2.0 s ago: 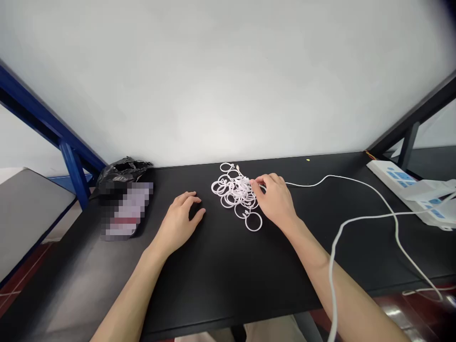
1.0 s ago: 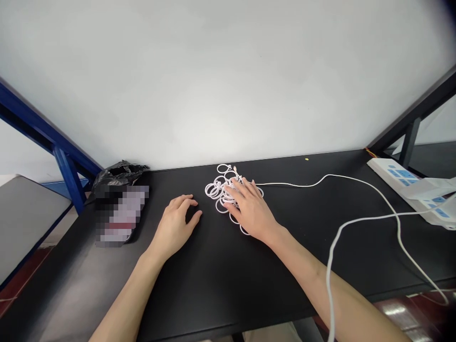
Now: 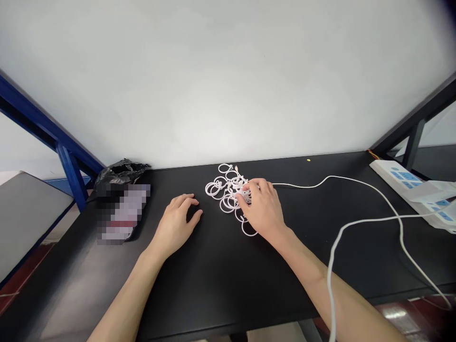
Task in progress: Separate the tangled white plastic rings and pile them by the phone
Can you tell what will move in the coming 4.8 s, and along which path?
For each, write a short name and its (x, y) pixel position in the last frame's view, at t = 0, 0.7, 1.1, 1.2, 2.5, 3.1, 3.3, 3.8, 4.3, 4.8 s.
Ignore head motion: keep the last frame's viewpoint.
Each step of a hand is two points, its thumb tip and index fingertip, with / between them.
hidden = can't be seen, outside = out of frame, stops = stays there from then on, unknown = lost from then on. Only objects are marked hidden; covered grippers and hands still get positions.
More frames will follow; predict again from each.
white plastic ring: hidden (218, 208) (213, 207) (213, 207) (173, 198) (171, 192) stops
white plastic ring: hidden hidden hidden hidden hidden hidden (223, 201) (213, 205) (214, 211) (180, 196)
left hand: (200, 211)/(199, 206) (208, 205)/(207, 204) (205, 206)/(204, 203) (206, 207)/(205, 205) (182, 200)/(178, 195) (188, 199)/(189, 196) (214, 208)/(215, 203) (206, 204)/(206, 202) (208, 210)/(212, 208) (175, 194)/(176, 194)
right hand: (239, 194)/(242, 191) (218, 216)/(213, 210) (222, 209)/(219, 202) (221, 209)/(218, 202) (238, 198)/(233, 193) (233, 199)/(230, 200) (226, 205)/(222, 206) (222, 209)/(220, 200) (223, 213)/(214, 209) (230, 199)/(225, 196)

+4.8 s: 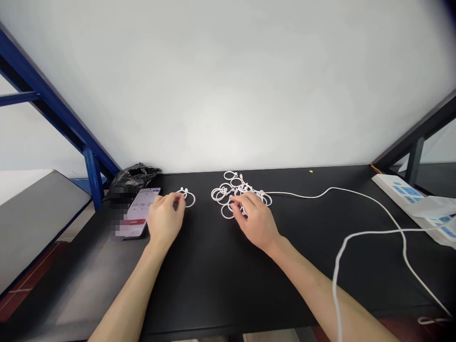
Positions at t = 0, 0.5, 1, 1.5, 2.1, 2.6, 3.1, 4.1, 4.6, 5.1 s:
white plastic ring: (187, 199) (175, 201) stops
white plastic ring: hidden (253, 235) (253, 233) (230, 207) (230, 208) (230, 210) (201, 197) (187, 198) stops
left hand: (183, 197)/(184, 198) (172, 195)/(168, 191) (225, 218)/(224, 219) (222, 207)/(222, 207) (228, 202)/(227, 206) (226, 205)/(227, 208) (200, 192)/(201, 188) (226, 209)/(230, 209) (230, 213)/(233, 214) (222, 203)/(223, 201)
right hand: (235, 204)/(230, 201) (243, 204)/(239, 207) (259, 229)/(262, 228) (235, 203)/(235, 203) (236, 202)/(235, 205) (234, 208)/(231, 209) (245, 199)/(243, 201) (237, 208)/(232, 206) (247, 198)/(243, 195) (233, 213)/(230, 210)

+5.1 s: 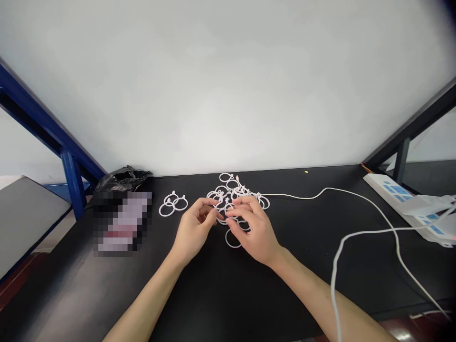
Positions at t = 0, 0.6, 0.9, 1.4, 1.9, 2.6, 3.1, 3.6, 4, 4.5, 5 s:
white plastic ring: (223, 211) (226, 215) (226, 220) (182, 197) (179, 201) stops
white plastic ring: hidden hidden hidden hidden hidden (234, 216) (230, 221) (230, 216) (228, 219) (227, 222) (196, 203)
left hand: (218, 208)/(219, 205) (221, 213)/(224, 213) (223, 216)/(226, 217) (178, 193)/(179, 196) (188, 197)/(190, 194) (229, 218)/(228, 226) (226, 216)/(224, 219) (223, 214)/(223, 214) (223, 218)/(226, 220) (221, 218)/(224, 223) (191, 198)/(192, 199)
right hand: (231, 219)/(227, 215) (233, 215)/(231, 214) (234, 219)/(229, 218) (252, 197)/(249, 199) (249, 205)/(248, 208) (251, 203)/(251, 207) (251, 199)/(251, 200) (236, 213)/(235, 215) (235, 218)/(232, 222) (232, 220)/(229, 223) (237, 210)/(235, 210)

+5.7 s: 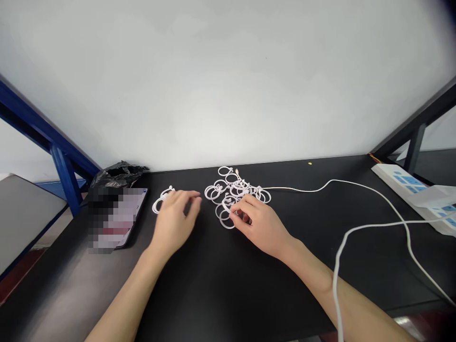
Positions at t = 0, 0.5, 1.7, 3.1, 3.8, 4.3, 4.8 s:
white plastic ring: (229, 211) (226, 206) (225, 211) (175, 198) (174, 201) (174, 201) hidden
white plastic ring: (224, 171) (224, 171) (224, 171) (216, 167) (227, 215) (231, 226) (177, 202)
left hand: (199, 199)/(200, 197) (213, 206)/(220, 208) (221, 210)/(224, 205) (176, 188)/(178, 189) (221, 213)/(223, 209) (225, 221)/(228, 220) (177, 196)/(180, 194)
right hand: (234, 214)/(231, 217) (232, 213)/(227, 215) (232, 210)/(230, 210) (218, 170)/(219, 172) (235, 214)/(236, 209) (236, 221)/(235, 224) (239, 208)/(235, 207)

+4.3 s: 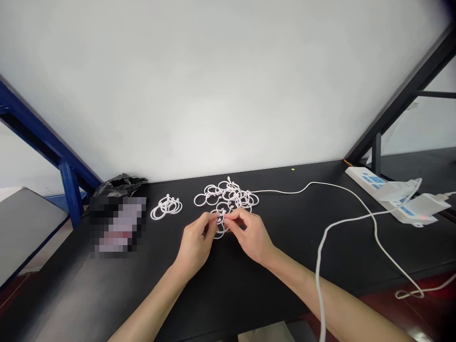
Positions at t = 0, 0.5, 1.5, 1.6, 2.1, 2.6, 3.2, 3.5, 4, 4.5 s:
white plastic ring: (221, 223) (173, 207) (166, 220) stops
white plastic ring: hidden hidden (222, 207) (216, 207) (216, 212) (215, 218) (180, 203) (163, 203) (167, 206) hidden
white plastic ring: (217, 231) (217, 231) (217, 231) (217, 231) (217, 231) (217, 231) (217, 231) (209, 228) (214, 221) (213, 216)
left hand: (216, 221)/(219, 221) (173, 202)/(175, 200) (189, 200)/(190, 195) (200, 203)/(201, 198) (213, 208)/(213, 208) (209, 214)/(212, 212) (177, 199)/(179, 199) (163, 206)/(165, 203) (212, 213)/(209, 207) (210, 212)/(208, 215)
right hand: (226, 219)/(225, 223) (229, 209)/(226, 209) (224, 208)/(219, 209) (223, 210)/(218, 210) (224, 206)/(220, 203) (221, 213)/(216, 214) (213, 222)/(212, 219) (213, 235)/(218, 240) (214, 227)/(214, 223) (218, 214)/(216, 211)

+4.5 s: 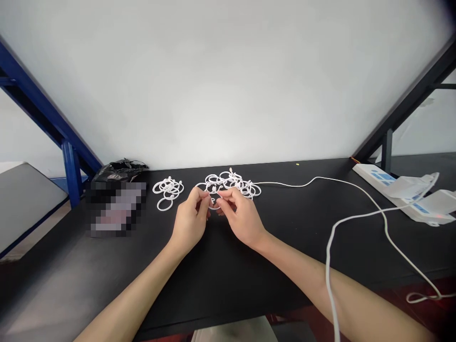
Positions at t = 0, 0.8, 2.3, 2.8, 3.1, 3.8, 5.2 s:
white plastic ring: (214, 200) (147, 196) (149, 202) (149, 202) hidden hidden hidden
white plastic ring: hidden (203, 199) (210, 207) (208, 199) (172, 188) (173, 194) (179, 197)
left hand: (210, 197)/(209, 201) (154, 188)/(156, 190) (208, 202)/(206, 211) (206, 193)/(205, 195) (173, 183)/(173, 183) (183, 190)/(182, 187) (228, 212)/(226, 192)
right hand: (219, 200)/(217, 197) (209, 219)/(198, 209) (217, 206)/(211, 204) (219, 199)/(215, 192) (243, 188)/(246, 188) (244, 189)/(245, 195) (240, 194)/(243, 201)

